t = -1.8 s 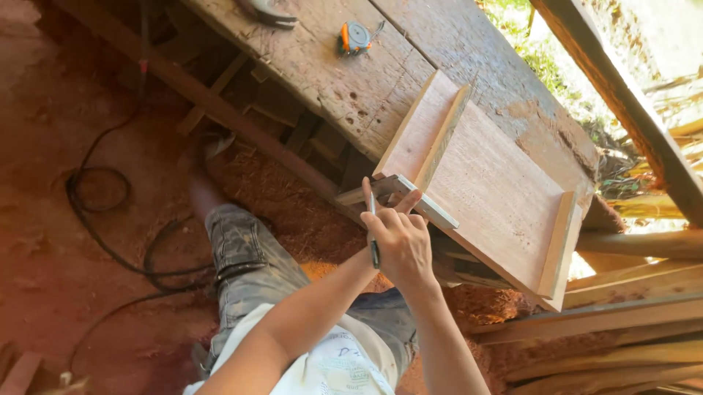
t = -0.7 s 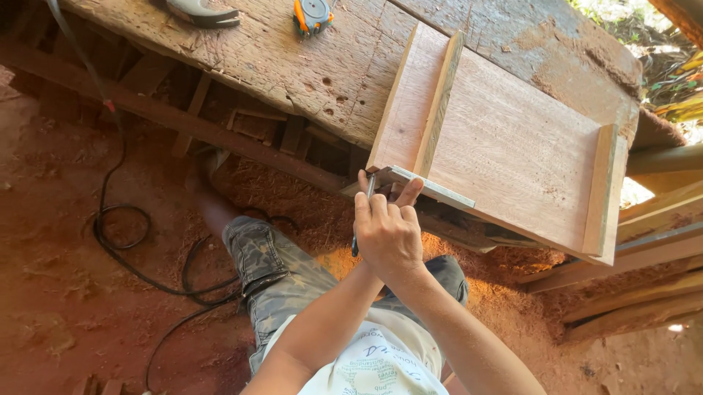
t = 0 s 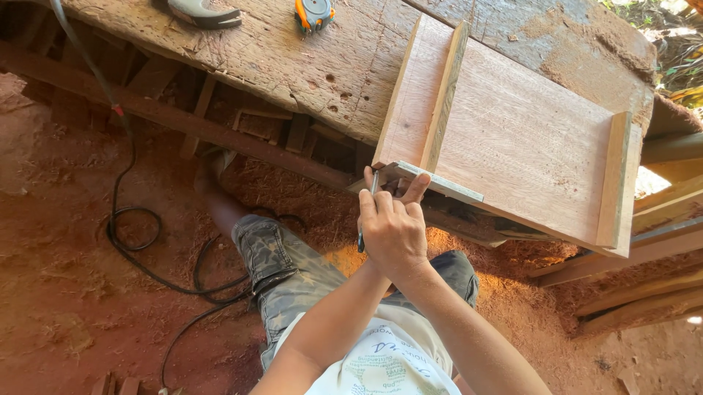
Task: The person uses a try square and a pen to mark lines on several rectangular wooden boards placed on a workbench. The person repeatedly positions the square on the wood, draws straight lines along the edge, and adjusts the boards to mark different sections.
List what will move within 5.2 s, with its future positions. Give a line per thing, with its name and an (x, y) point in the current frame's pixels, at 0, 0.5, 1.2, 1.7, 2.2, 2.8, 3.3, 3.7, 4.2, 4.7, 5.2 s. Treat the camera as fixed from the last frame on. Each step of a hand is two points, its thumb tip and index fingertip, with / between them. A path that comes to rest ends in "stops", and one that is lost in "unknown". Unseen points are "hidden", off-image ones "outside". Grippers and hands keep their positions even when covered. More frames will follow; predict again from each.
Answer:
metal try square: (409, 169) (409, 168) (412, 184) (339, 290) (311, 216) (311, 153) (360, 62) (368, 51) (354, 42) stops
silver and black pen: (367, 210) (367, 208) (468, 207) (422, 309) (445, 312) (458, 310) (482, 329) (491, 336) (574, 320) (616, 298) (596, 255)
wooden board with two battens: (512, 133) (512, 133) (512, 133) (512, 133) (512, 133) (512, 133) (512, 133) (512, 133) (512, 133) (512, 133) (488, 137)
left hand: (399, 202)/(379, 178) (421, 181)/(377, 165) (419, 193)/(370, 178) (411, 322)/(399, 289) (318, 299)/(308, 292) (342, 257)/(303, 214) (335, 127)/(331, 100) (350, 99)/(347, 78) (429, 109)/(425, 97) (435, 137)/(405, 95) (431, 143)/(407, 97)
right hand: (379, 200)/(372, 174) (379, 199)/(377, 175) (460, 216)/(458, 192) (402, 317)/(406, 305) (419, 314)/(427, 303) (437, 308)/(441, 298) (462, 322)/(465, 312) (475, 327)/(478, 318) (558, 303)/(561, 296) (620, 284)/(624, 278) (570, 237)/(590, 235)

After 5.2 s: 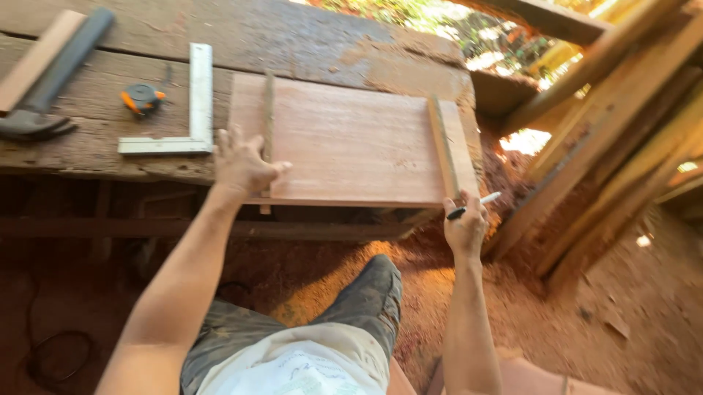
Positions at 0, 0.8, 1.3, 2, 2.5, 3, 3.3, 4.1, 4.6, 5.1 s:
metal try square: (201, 106) (201, 106) (201, 106) (206, 105) (242, 222) (251, 221) (246, 222) (238, 228) stops
silver and black pen: (473, 205) (458, 130) (448, 97) (474, 161) (345, 237) (296, 202) (300, 194) (297, 192) (301, 187) (305, 192)
wooden board with two battens: (351, 143) (344, 94) (351, 47) (325, 58) stops
left hand: (288, 164)/(256, 135) (284, 125)/(269, 120) (292, 80)/(286, 77) (206, 156)/(190, 137) (319, 253)/(298, 236) (283, 210)/(262, 227) (271, 208)/(253, 210) (259, 201)/(240, 217) stops
right hand: (448, 199)/(463, 191) (446, 131)/(447, 120) (428, 103)/(432, 96) (460, 147)/(457, 147) (324, 262)/(321, 231) (287, 217)/(273, 207) (289, 214)/(278, 200) (292, 209)/(271, 197) (303, 209)/(279, 194) (291, 208)/(284, 196)

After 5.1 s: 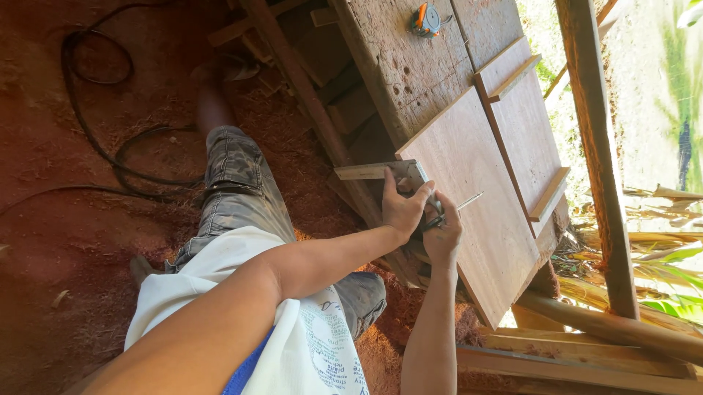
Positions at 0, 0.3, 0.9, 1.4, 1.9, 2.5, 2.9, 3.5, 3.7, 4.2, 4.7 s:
metal try square: (378, 171) (377, 172) (379, 174) (401, 178) (416, 176) (417, 177) (418, 177) (420, 180) (403, 186) (397, 181) (442, 234)
silver and black pen: (454, 210) (452, 212) (481, 236) (385, 190) (388, 189) (387, 192) (387, 192) (394, 196) (389, 228) (484, 253) (499, 312)
left hand: (432, 183)/(388, 168) (430, 184)/(390, 167) (432, 188)/(388, 172) (417, 230)/(416, 220) (384, 254)/(404, 234) (361, 277)/(397, 260) (362, 275)/(399, 260) (367, 295)/(404, 270) (359, 289)/(365, 290) (444, 202)/(401, 183) (412, 268)/(416, 246)
right hand: (430, 205)/(437, 193) (428, 206)/(436, 195) (458, 215)/(474, 198) (384, 202)/(387, 181) (389, 199)/(394, 181) (378, 192)/(388, 187) (380, 191)/(390, 188) (397, 206)/(402, 199) (377, 229)/(387, 225) (473, 241)/(494, 231) (465, 284)/(477, 280)

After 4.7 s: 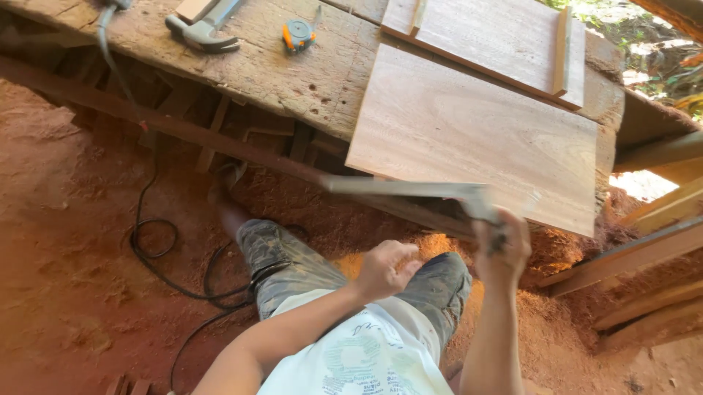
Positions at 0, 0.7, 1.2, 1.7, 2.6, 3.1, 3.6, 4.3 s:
metal try square: (423, 190) (555, 231) (505, 206) (525, 222) (517, 209) (516, 207) (516, 207) (523, 208)
silver and black pen: (514, 223) (568, 305) (505, 278) (490, 276) (488, 272) (488, 273) (488, 271) (496, 289)
plain wooden board: (476, 139) (432, 141) (444, 134) (480, 144) stops
left hand: (405, 245)/(398, 223) (411, 178)/(426, 172) (394, 158)/(422, 146) (457, 238)/(491, 234) (458, 244)/(499, 235) (456, 241)/(499, 234) (458, 240)/(501, 233) (462, 247)/(519, 205)
right hand: (466, 220)/(473, 209) (578, 294)/(564, 280) (500, 264)/(500, 264) (491, 261)/(487, 255) (488, 257)/(485, 247) (489, 257)/(485, 247) (488, 257)/(486, 247) (499, 271)/(495, 260)

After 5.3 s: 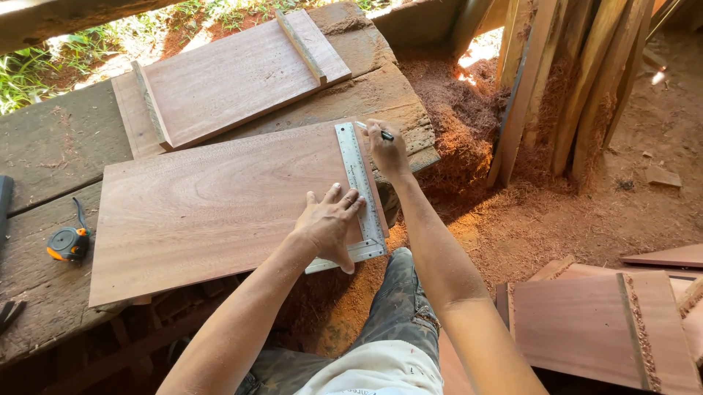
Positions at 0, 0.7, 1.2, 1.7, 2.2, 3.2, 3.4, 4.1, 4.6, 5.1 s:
metal try square: (361, 197) (364, 193) (363, 192) (360, 191) (268, 208) (369, 168) stops
silver and black pen: (375, 129) (370, 122) (415, 250) (393, 298) (435, 290) (390, 252) (393, 250) (393, 259) (402, 273) (400, 270)
left hand: (344, 273)/(361, 197) (350, 274)/(365, 196) (349, 272)/(364, 196) (347, 268)/(362, 198) (231, 279)/(241, 273) (349, 123)/(345, 106) (351, 120)/(347, 105) (369, 160)/(350, 106) stops
right hand: (376, 121)/(367, 128) (366, 118)/(366, 132) (402, 242)/(410, 258) (383, 291)/(373, 291) (424, 275)/(415, 270) (380, 247)/(394, 220) (381, 248)/(393, 216) (384, 254)/(402, 218) (392, 266)/(409, 234) (390, 266)/(407, 234)

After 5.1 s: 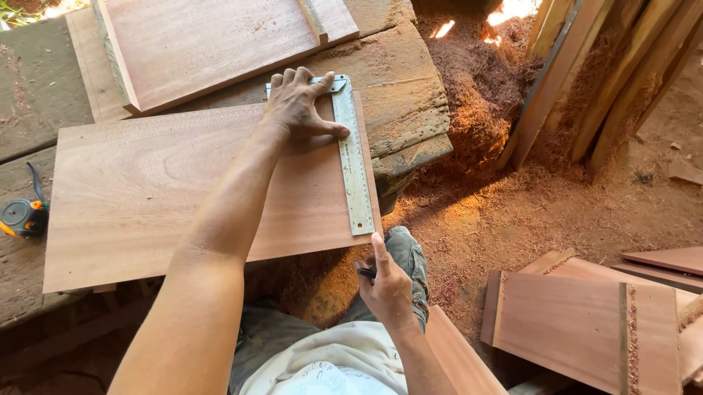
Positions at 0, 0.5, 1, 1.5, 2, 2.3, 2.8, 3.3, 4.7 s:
metal try square: (351, 151) (350, 150) (352, 147) (351, 150) (348, 149) (350, 148) (351, 143) (348, 141) (333, 117)
silver and black pen: (368, 272) (365, 270) (446, 271) (389, 104) (376, 95) (373, 88) (444, 269) (426, 242) (487, 332)
left hand: (348, 146)/(330, 75) (345, 145)/(328, 72) (347, 145)/(330, 74) (348, 143)/(330, 73) (345, 142)/(330, 76) (346, 140)/(330, 73) (347, 134)/(327, 68) (348, 119)/(326, 62) (310, 64)/(279, 60)
right hand: (359, 265)/(380, 233) (358, 264)/(381, 232) (441, 248)/(427, 241) (388, 104)/(384, 96) (371, 94)/(374, 106) (364, 83)/(365, 85) (437, 254)/(436, 277) (423, 243)/(422, 231) (487, 317)/(476, 320)

